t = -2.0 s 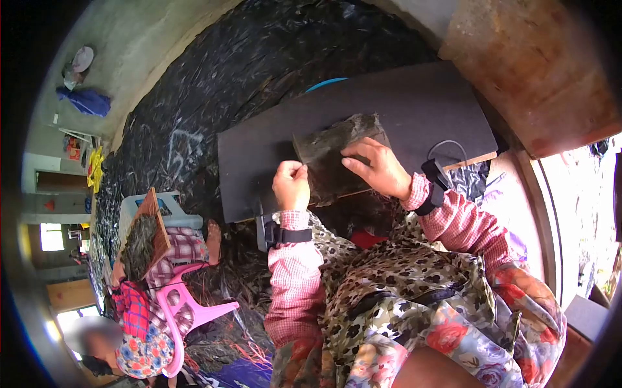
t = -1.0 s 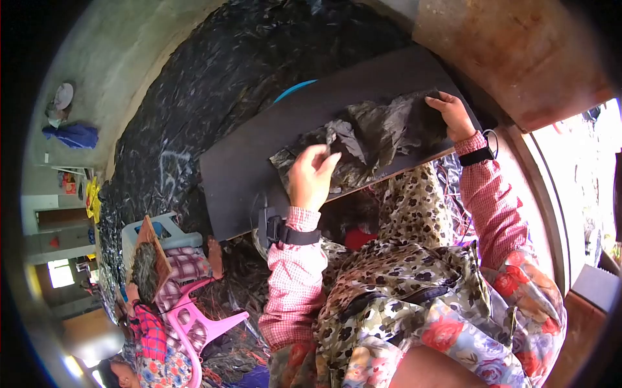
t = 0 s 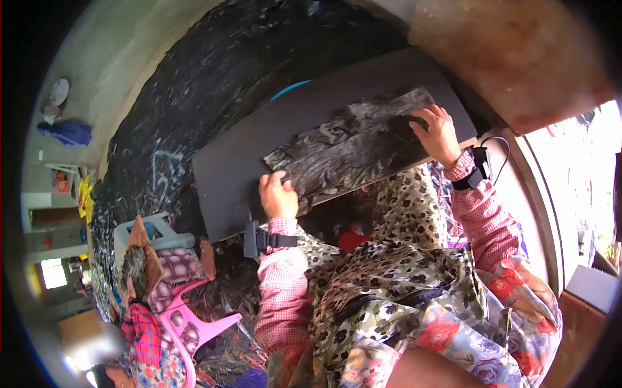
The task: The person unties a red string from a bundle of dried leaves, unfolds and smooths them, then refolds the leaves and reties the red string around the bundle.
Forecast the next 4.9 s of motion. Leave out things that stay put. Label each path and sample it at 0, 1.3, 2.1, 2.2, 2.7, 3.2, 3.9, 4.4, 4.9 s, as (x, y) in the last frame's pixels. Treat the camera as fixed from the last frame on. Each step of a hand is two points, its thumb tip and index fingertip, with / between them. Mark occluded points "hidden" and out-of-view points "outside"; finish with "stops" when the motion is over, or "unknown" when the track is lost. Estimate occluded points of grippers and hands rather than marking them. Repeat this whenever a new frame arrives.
stack of dark dried leaves: (352, 147) (345, 142) (306, 169) (311, 167) (305, 171) (312, 166) (315, 164) stops
left hand: (287, 184)/(283, 174) (385, 159)/(376, 133) (268, 157)/(281, 153) (275, 160)/(282, 158) (271, 172)/(271, 174) (268, 171)/(273, 179) (281, 178)/(273, 178) (280, 182)/(272, 182) (283, 186)/(270, 182)
right hand: (416, 124)/(415, 113) (432, 107)/(435, 107) (326, 163)/(318, 142) (330, 162)/(322, 140) (323, 180)/(312, 153) (346, 147)/(354, 141) (360, 157)/(362, 134) (372, 155)/(372, 150) (358, 140)/(364, 133)

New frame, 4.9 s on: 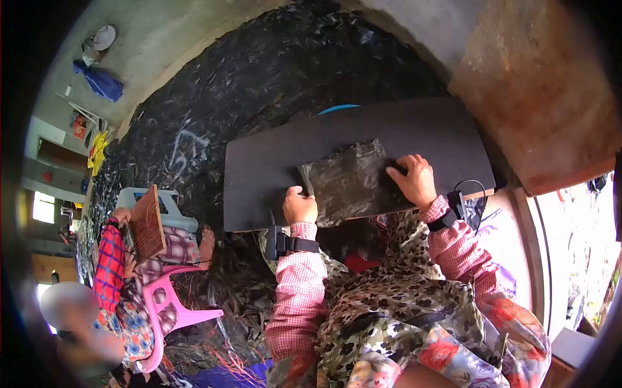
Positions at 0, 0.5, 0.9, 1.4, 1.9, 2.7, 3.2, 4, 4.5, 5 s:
stack of dark dried leaves: (348, 181) (360, 172) (358, 168) (366, 172) (357, 175) (357, 175) (360, 169) stops
left hand: (311, 197)/(299, 190) (336, 198)/(328, 200) (362, 206)/(354, 182) (361, 205)/(346, 181) (321, 186)/(312, 173) (327, 190)/(330, 183) (371, 177)/(368, 150) (295, 246)/(294, 252) (330, 242)/(321, 249) (334, 263)/(329, 261)
right hand: (393, 171)/(400, 166) (388, 134)/(390, 125) (366, 157)/(368, 134) (405, 140)/(410, 124) (410, 168)/(411, 155) (469, 213)/(470, 209) (460, 230)/(460, 227) (441, 263)/(440, 265) (454, 259)/(452, 259) (454, 242)/(454, 244)

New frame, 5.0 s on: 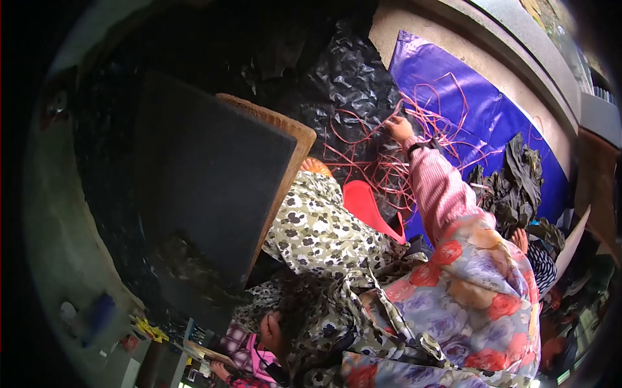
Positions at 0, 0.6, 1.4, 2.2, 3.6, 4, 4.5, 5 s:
stack of dark dried leaves: (191, 270) (191, 270) (191, 270) (208, 272) (209, 259) (206, 262) (218, 233) (216, 245)
red string: (382, 126) (278, 310) (251, 317) (229, 310) (218, 269) (209, 284) (208, 294) (208, 294)
left hand: (271, 318)/(271, 311) (285, 307)/(283, 286) (236, 321)/(234, 312) (239, 309)/(238, 300) (172, 270)/(174, 259) (195, 293)/(194, 288) (239, 302)/(230, 299) (253, 293)/(238, 289)
right hand: (383, 123)/(387, 119) (310, 318)/(297, 312) (277, 287)/(277, 284) (253, 299)/(245, 296) (240, 287)/(232, 289) (231, 294)/(224, 289) (181, 234)/(180, 226) (182, 228)/(179, 220)

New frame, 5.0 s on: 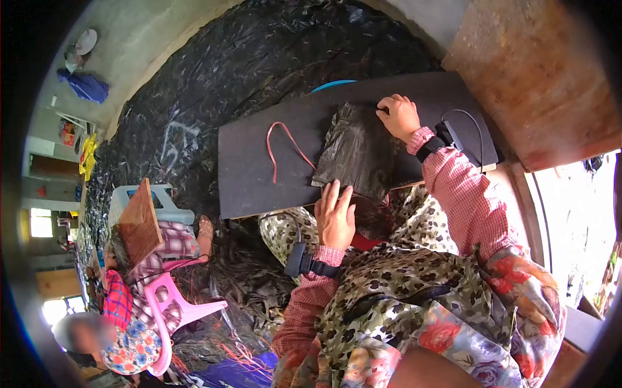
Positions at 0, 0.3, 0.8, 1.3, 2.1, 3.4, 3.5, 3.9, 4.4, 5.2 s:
stack of dark dried leaves: (357, 151) (357, 150) (359, 141) (373, 127) (372, 153) (382, 151) (380, 149) (370, 149) (370, 156) (369, 157)
left hand: (353, 206)/(350, 188) (353, 208)/(351, 193) (355, 208)/(353, 194) (348, 196)/(351, 183) (287, 182)/(293, 175) (301, 158)/(294, 146) (334, 156)/(328, 142) (370, 170)/(366, 154) (302, 179)/(298, 172) (291, 181)/(287, 180)
right hand: (379, 113)/(381, 108) (375, 113)/(378, 110) (355, 177)/(357, 165) (426, 98)/(419, 88) (457, 123)/(451, 131) (457, 129)/(459, 129) (455, 128)/(458, 128) (452, 129)/(457, 128) (382, 158)/(388, 139) (390, 139)/(383, 126)

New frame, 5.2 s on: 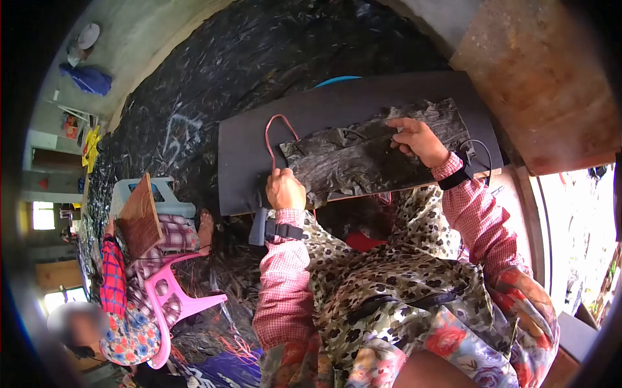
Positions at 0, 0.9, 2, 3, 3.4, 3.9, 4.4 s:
stack of dark dried leaves: (374, 155) (370, 155) (359, 159) (356, 160) (357, 170) (362, 140) (361, 155)
left hand: (292, 178)/(289, 177) (279, 177)/(277, 170) (265, 175)/(261, 173) (276, 203)/(270, 202) (287, 209)/(282, 211) (288, 216)/(284, 213) (356, 180)/(352, 161)
right hand: (396, 137)/(389, 124) (395, 139)/(390, 127) (377, 146)/(376, 140) (377, 149)/(377, 140) (285, 148)/(286, 142) (262, 152)/(266, 145) (440, 111)/(448, 111)

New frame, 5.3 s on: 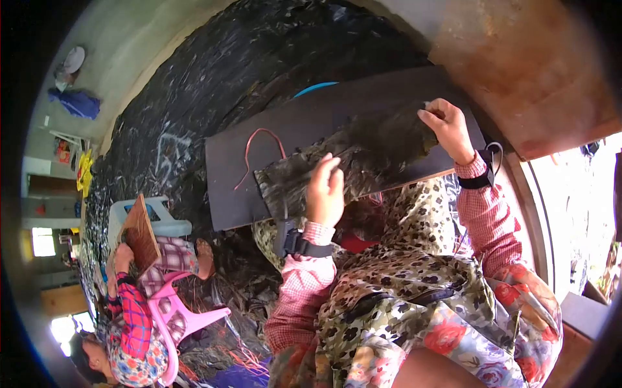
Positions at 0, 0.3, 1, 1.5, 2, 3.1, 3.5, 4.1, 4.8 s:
stack of dark dried leaves: (350, 158) (324, 158) (303, 183) (298, 183) (303, 182) (363, 147) (360, 142) (363, 139) (360, 146)
left hand: (340, 174)/(336, 158) (256, 174)/(288, 165) (263, 180)/(266, 176) (270, 187)/(265, 185) (268, 192)/(265, 192) (342, 182)/(318, 171) (366, 187)/(362, 168) (370, 182)/(362, 165) (368, 196)/(346, 167)
right hand: (421, 114)/(425, 114) (292, 200)/(296, 189) (328, 159)/(327, 131) (322, 183)/(314, 157) (344, 169)/(358, 157) (398, 101)/(389, 85) (385, 120)/(384, 115) (375, 92)/(377, 85) (374, 117)/(379, 92)

